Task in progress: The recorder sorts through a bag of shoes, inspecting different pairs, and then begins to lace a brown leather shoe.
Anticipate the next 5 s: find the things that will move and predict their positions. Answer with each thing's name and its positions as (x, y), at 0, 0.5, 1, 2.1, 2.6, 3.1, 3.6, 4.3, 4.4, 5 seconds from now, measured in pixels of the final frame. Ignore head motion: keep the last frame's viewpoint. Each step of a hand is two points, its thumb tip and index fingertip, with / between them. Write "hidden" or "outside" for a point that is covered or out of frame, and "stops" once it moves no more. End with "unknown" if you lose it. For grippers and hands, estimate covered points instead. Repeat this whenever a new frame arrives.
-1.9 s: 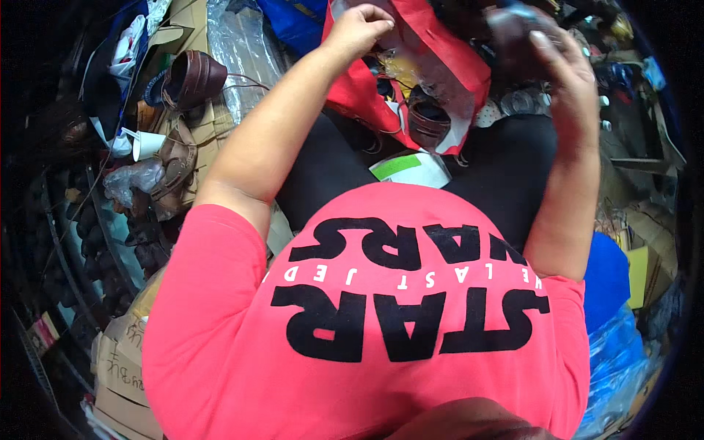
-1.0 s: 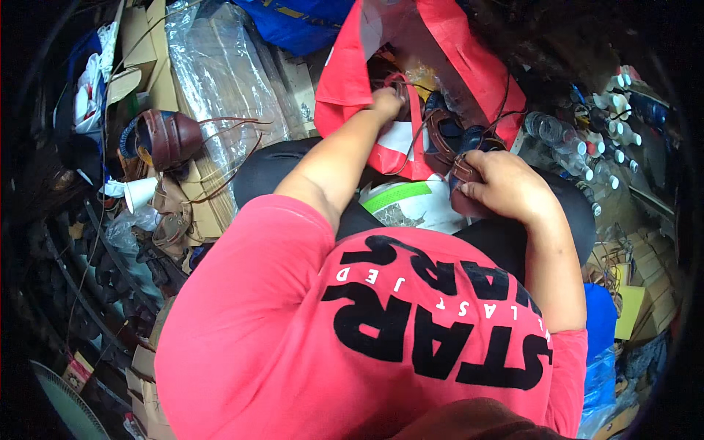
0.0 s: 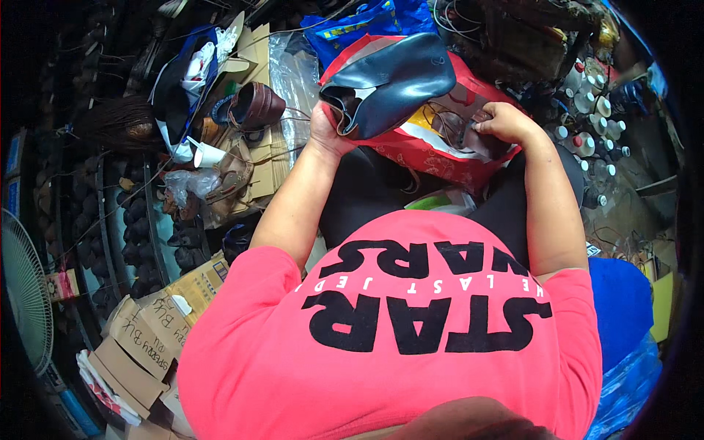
red tote bag: (435, 132) (425, 116) (430, 114) (421, 120) stops
brown and navy leather shoe: (482, 132) (494, 129) (494, 112) (506, 53) (505, 47) (330, 66) (461, 32) (535, 96) stops
brown and navy leather shoe: (387, 86) (401, 101) hidden (399, 90) (280, 107) (343, 135) (302, 166) (355, 182) stops
left hand: (332, 82)/(365, 72) (347, 72)/(393, 74) (399, 89)/(392, 82) (342, 65)/(360, 70) (222, 115)/(238, 104) (365, 172)/(357, 157) (253, 174)/(266, 168) (317, 184)/(329, 183) (318, 183)/(331, 183) (311, 180)/(330, 177)
right hand: (478, 130)/(481, 121) (488, 119)/(492, 113) (491, 100)/(498, 96) (571, 62)/(539, 41) (582, 62)/(543, 34) (351, 101)/(349, 78) (511, 36)/(493, 14) (587, 107)/(562, 87) (585, 107)/(560, 87) (575, 100)/(561, 87)

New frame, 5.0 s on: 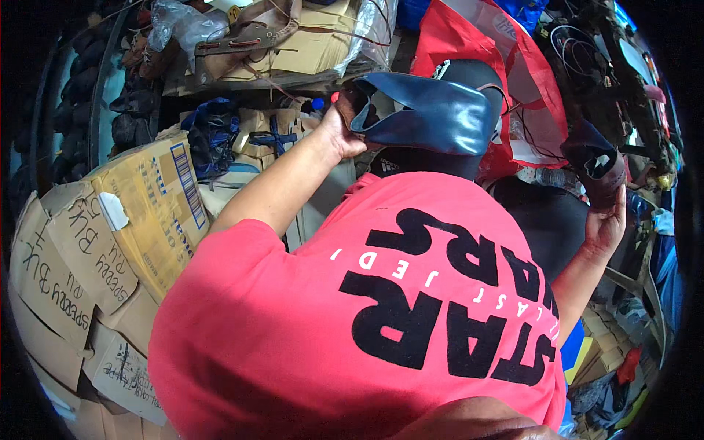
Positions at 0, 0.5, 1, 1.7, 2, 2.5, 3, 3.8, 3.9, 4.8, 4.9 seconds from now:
brown and navy leather shoe: (594, 163) (597, 165) (609, 189) (600, 184) (596, 182) (587, 180) (577, 178) (610, 196) (624, 218) (585, 241) (585, 241)
brown and navy leather shoe: (418, 112) (473, 117) (508, 81) (465, 73) (461, 74) (455, 74) (459, 76) (474, 80) (480, 81) (413, 104) (413, 105)
left hand: (357, 83)/(385, 92) (439, 70)/(463, 77) (519, 78)/(514, 70) (457, 76)/(465, 68) (446, 82)/(454, 77) (445, 89)/(451, 89) (455, 105)/(456, 96) (471, 140)/(472, 122) (482, 112)/(489, 85) (373, 40)/(406, 57) (372, 40)/(406, 58)
right hand: (621, 192)/(615, 174) (623, 195)/(618, 175) (631, 217)/(630, 196) (623, 211)/(622, 192) (619, 209)/(619, 191) unknown

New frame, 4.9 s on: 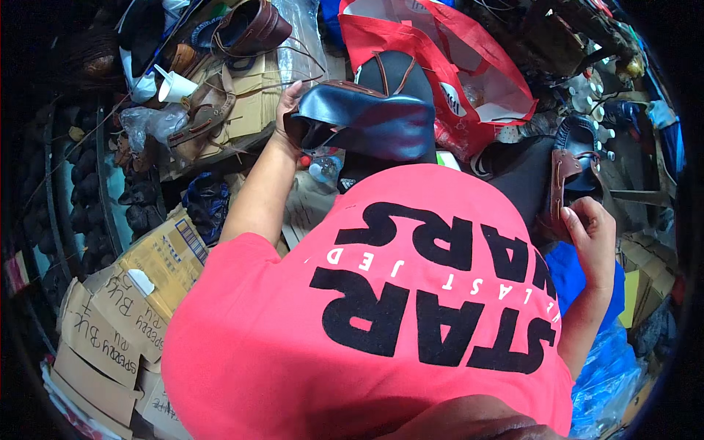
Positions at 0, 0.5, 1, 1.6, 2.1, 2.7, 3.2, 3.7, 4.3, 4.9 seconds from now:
brown and navy leather shoe: (572, 174) (574, 172) (576, 173) (582, 129) (427, 16) (241, 75) (270, 58) (412, 57) (413, 62) (414, 64)
brown and navy leather shoe: (361, 119) (360, 120) (348, 78) (401, 88) (368, 97) (381, 110) (446, 75) (485, 100) (477, 115) (461, 130)
left hand: (295, 82)/(330, 83) (303, 81)/(330, 82) (269, 57)/(302, 51) (403, 160)/(396, 144) (420, 103)/(404, 40) (228, 88)/(241, 73) (245, 73)/(252, 48) (400, 65)/(401, 51) (469, 106)/(459, 104) (424, 83)/(416, 83)
right hand: (568, 212)/(576, 217) (558, 227)/(571, 218) (556, 235)/(565, 224) (577, 196)/(579, 179) (448, 143)/(452, 115) (441, 129)/(434, 95) (472, 103)/(466, 89) (494, 110)/(496, 105) (506, 110)/(507, 105) (490, 120)/(490, 114)

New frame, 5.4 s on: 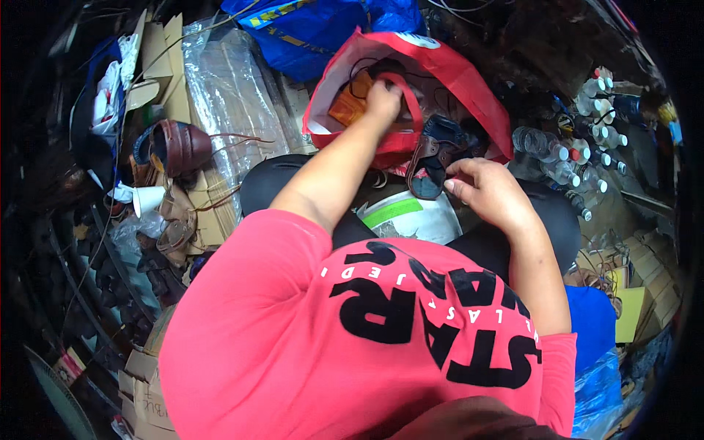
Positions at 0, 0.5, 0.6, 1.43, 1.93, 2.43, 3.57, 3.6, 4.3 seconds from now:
red tote bag: (412, 93) (412, 93) (394, 102) (351, 186) stops
brown and navy leather shoe: (387, 75) (408, 144) (410, 141) (464, 167) (518, 180) (327, 133) (256, 198) (258, 196) (294, 192)
brown and navy leather shoe: (173, 147) (173, 147) (173, 147) (173, 147) (169, 150) (328, 228) hidden hidden (355, 241)
left hand: (398, 88)/(390, 83) (412, 126)/(415, 119) (411, 128)/(417, 125) (279, 122)/(259, 101) (190, 145)/(173, 127) (328, 236)/(316, 215) (335, 289)/(314, 249) (326, 280)/(308, 239) (344, 273)/(333, 256)
right hand: (453, 185)/(455, 170) (431, 162)/(441, 124) (437, 164)/(440, 135) (464, 170)/(465, 148) (523, 224)/(531, 165) (356, 208)/(332, 188) (327, 260)/(316, 251) (328, 261)/(315, 253) (321, 189)/(313, 168)

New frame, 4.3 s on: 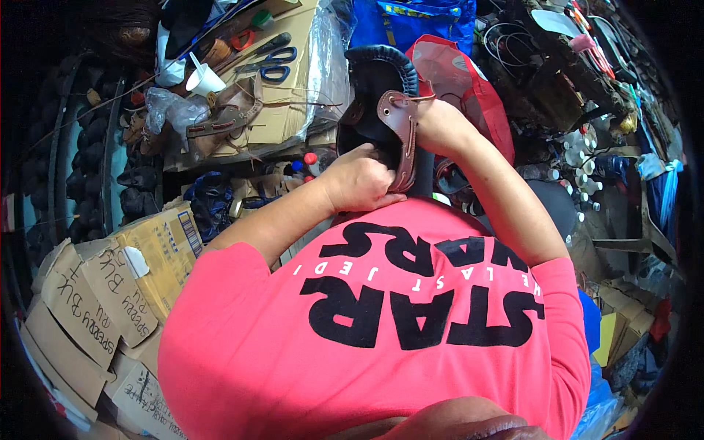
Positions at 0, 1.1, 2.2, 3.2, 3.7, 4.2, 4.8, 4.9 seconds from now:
brown and navy leather shoe: (383, 115) (411, 115) (395, 117) (409, 122) (406, 116) (405, 122) (414, 158) (413, 164)
brown and navy leather shoe: (418, 170) (402, 191) (388, 187) stops
left hand: (399, 198)/(392, 182) (393, 134)/(384, 121) (360, 66)/(354, 58) (382, 41)/(362, 36) (395, 78)/(395, 58) (418, 71)/(419, 53) (527, 182)/(550, 161) (530, 205)/(565, 184)
right hand: (405, 120)/(400, 108) (444, 104)/(435, 143) (446, 63)/(430, 56) (443, 60)/(434, 42) (442, 68)/(433, 47) (436, 72)/(425, 51) (430, 61)/(425, 47) (429, 72)/(423, 59)

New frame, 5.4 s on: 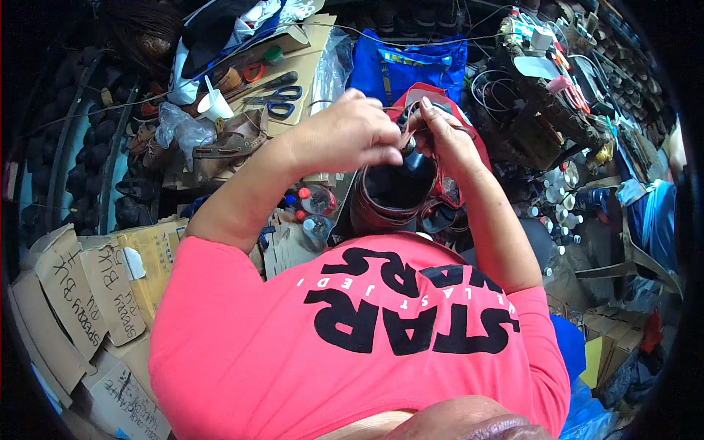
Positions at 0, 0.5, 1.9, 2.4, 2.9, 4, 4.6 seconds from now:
brown and navy leather shoe: (401, 170) (391, 165) (395, 160) (390, 156) (388, 168) (400, 173) (385, 164)
left hand: (395, 163)/(385, 144) (414, 114)/(420, 121) (390, 135)/(381, 108) (382, 145)/(366, 138) (427, 103)/(433, 83) (412, 144)/(419, 134) (402, 124)/(403, 135)
right hand: (424, 102)/(407, 126) (422, 136)/(418, 125) (440, 167)/(444, 152) (451, 131)/(437, 129) (408, 130)/(396, 139) (430, 126)/(436, 125) (413, 144)/(412, 127)

